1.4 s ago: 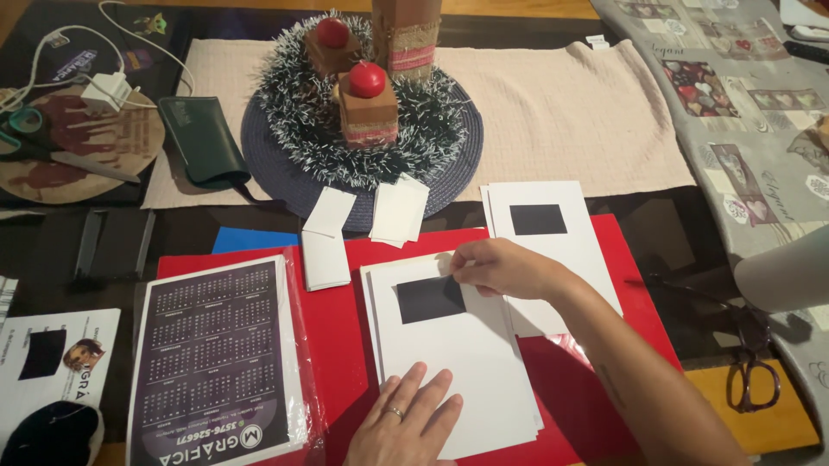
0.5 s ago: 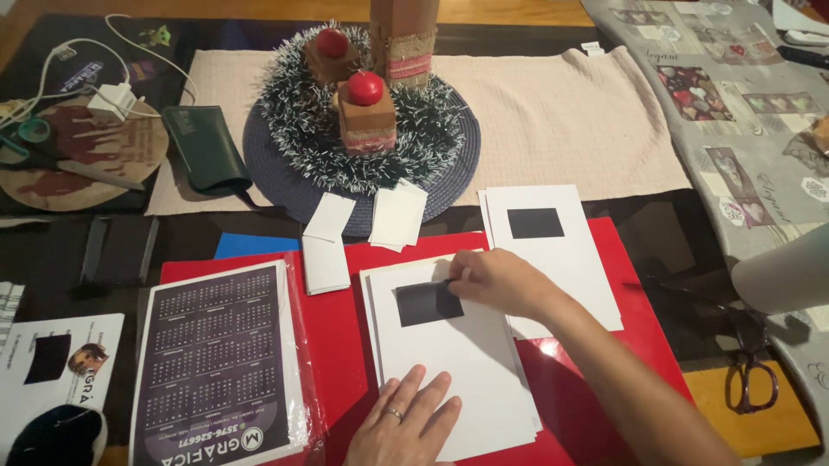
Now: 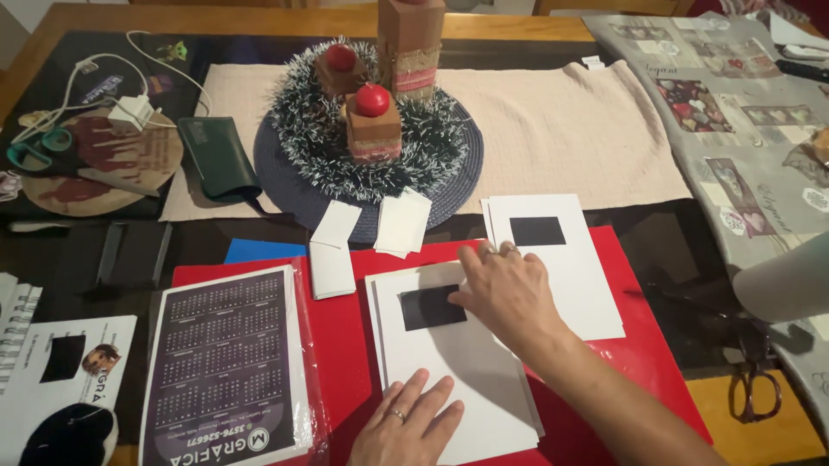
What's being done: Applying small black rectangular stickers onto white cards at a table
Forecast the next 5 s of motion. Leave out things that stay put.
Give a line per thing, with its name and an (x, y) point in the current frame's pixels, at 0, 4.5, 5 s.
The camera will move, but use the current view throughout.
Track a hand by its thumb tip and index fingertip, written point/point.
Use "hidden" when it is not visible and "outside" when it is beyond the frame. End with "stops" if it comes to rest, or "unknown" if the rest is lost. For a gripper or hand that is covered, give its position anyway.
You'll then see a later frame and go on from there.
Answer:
black rectangular sticker: (431, 307) (551, 232) (555, 222)
white card: (455, 361) (551, 300) (567, 270)
right hand: (451, 300)/(469, 270) (606, 325)/(595, 313) (612, 289)/(606, 286)

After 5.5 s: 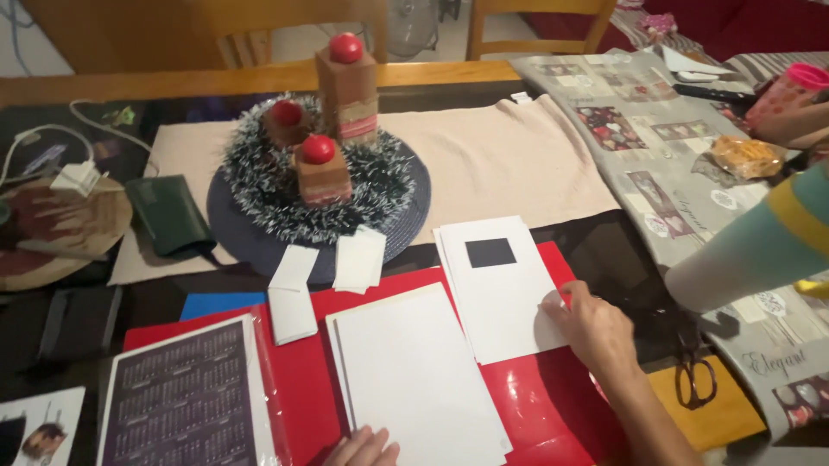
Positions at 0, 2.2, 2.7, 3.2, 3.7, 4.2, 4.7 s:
black rectangular sticker: hidden (289, 294) (295, 299) (401, 347) (414, 312) (408, 325) (413, 319)
right hand: (551, 302)/(570, 296) (287, 334)/(273, 304) (301, 327)/(285, 316) (420, 318)/(413, 328) (439, 325)/(431, 304) (421, 345)/(415, 330) (427, 341)/(423, 328)

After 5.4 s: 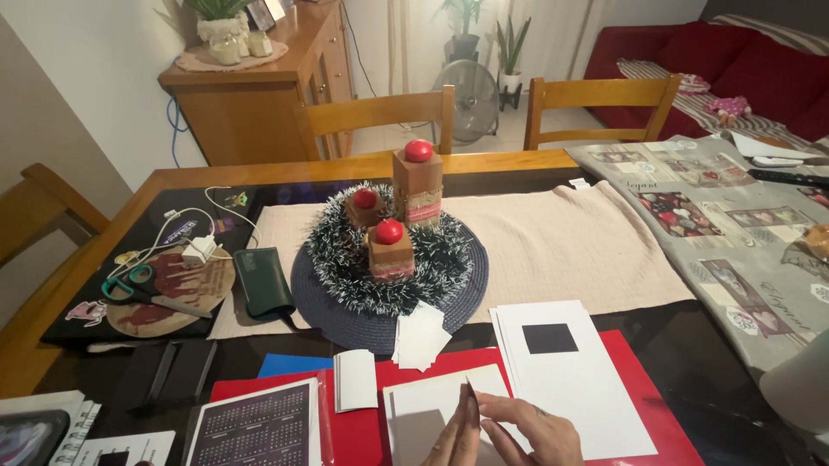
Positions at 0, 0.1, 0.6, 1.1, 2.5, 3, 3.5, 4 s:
left hand: (486, 442)/(475, 401) (486, 442)/(474, 401) (508, 459)/(473, 405) (501, 445)/(474, 406) (497, 442)/(470, 404) (481, 429)/(483, 410) (485, 452)/(482, 415) (485, 444)/(479, 412)

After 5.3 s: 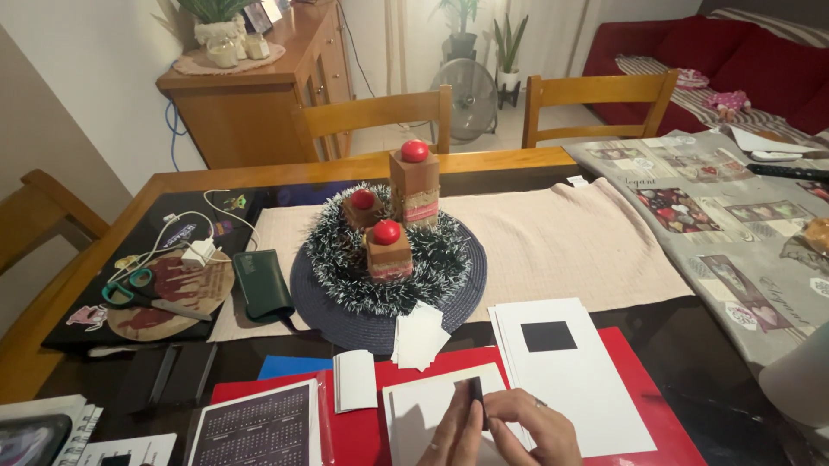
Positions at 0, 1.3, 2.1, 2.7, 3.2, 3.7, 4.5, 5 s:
black rectangular sticker: (475, 399) (374, 370) (458, 374) (492, 373) (507, 364) (508, 354) (453, 414) (448, 416)
left hand: (485, 443)/(480, 405) (337, 389)/(347, 367) (397, 400)/(397, 365) outside outside outside outside outside
right hand: (491, 418)/(480, 418) (450, 347)/(440, 337) (492, 376)/(493, 372) (526, 367)/(528, 384) (538, 361)/(538, 366) (529, 357)/(519, 364) (478, 390)/(481, 405) (471, 392)/(471, 408)

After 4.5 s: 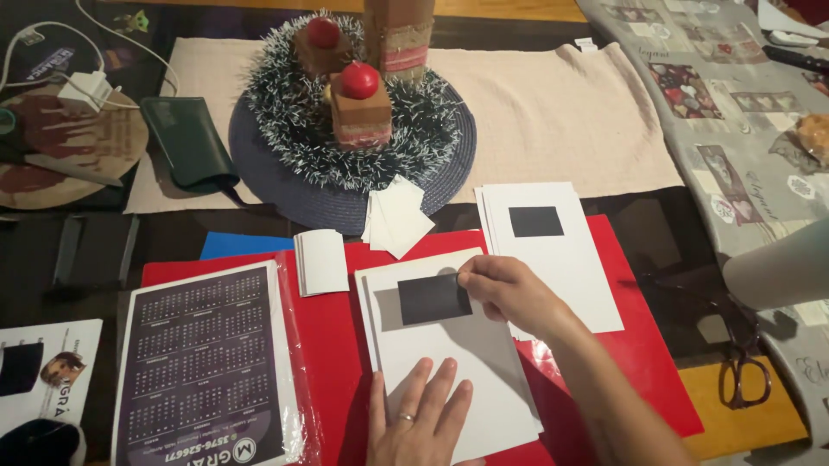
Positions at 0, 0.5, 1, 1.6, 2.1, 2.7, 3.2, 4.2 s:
black rectangular sticker: (434, 299) (428, 300) (428, 301) (427, 301) (427, 301) (425, 302) (425, 301) (416, 303)
left hand: (489, 440)/(466, 382) (460, 403)/(466, 381) (499, 453)/(465, 379) (505, 458)/(465, 382) (505, 458)/(464, 381) (468, 414)/(463, 383) (500, 456)/(462, 386) (494, 453)/(462, 384)
right hand: (462, 276)/(465, 291) (455, 278)/(453, 293) (454, 278)/(453, 293) (453, 278)/(455, 294) (450, 285)/(455, 292) (448, 291)/(460, 287) (440, 295)/(464, 285) (406, 345)/(409, 276)

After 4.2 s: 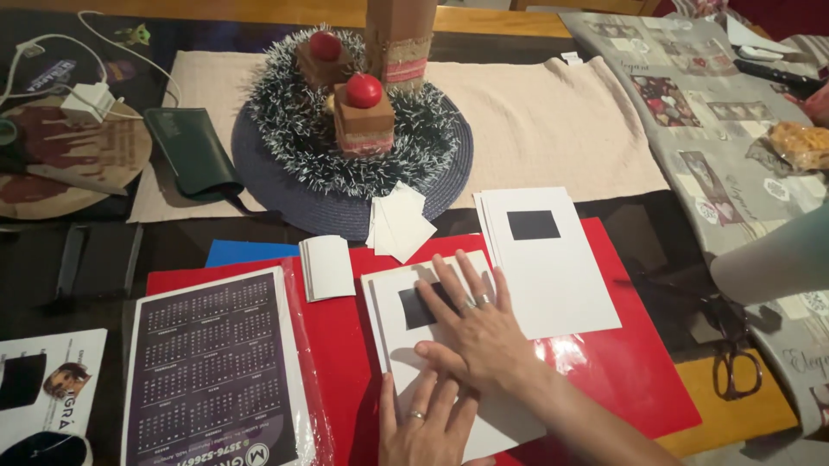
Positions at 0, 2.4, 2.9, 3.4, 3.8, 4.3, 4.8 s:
black rectangular sticker: (425, 306) (466, 333) (562, 216) (542, 220) stops
white card: (453, 356) (495, 396) (573, 269) (551, 263) (563, 263) stops
right hand: (417, 347)/(417, 279) (559, 388)/(556, 404) (623, 286)/(620, 302) (596, 274)/(622, 290) (450, 289)/(455, 277) (334, 295)/(331, 254) (337, 276)/(344, 277)

